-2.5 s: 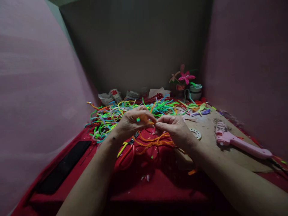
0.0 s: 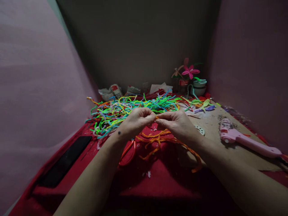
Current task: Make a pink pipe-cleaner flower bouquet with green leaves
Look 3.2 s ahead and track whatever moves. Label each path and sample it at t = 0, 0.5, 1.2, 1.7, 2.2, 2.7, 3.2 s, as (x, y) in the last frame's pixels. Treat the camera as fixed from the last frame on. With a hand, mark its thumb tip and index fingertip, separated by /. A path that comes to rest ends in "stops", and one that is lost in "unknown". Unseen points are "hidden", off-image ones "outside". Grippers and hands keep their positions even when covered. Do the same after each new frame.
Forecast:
orange pipe cleaner: (156, 118) (157, 119) (159, 116) (159, 117) (156, 120) (159, 118) (162, 111)
left hand: (157, 117)/(155, 123) (158, 117)/(158, 120) (160, 115)/(157, 119) (160, 113)/(158, 118) (156, 118)/(156, 121) (161, 117)/(157, 122) (162, 112)/(157, 117)
right hand: (156, 121)/(153, 126) (157, 121)/(158, 128) (157, 119)/(158, 127) (156, 121)/(158, 129) (155, 123)/(157, 129) (155, 124)/(157, 130) (158, 118)/(161, 121)

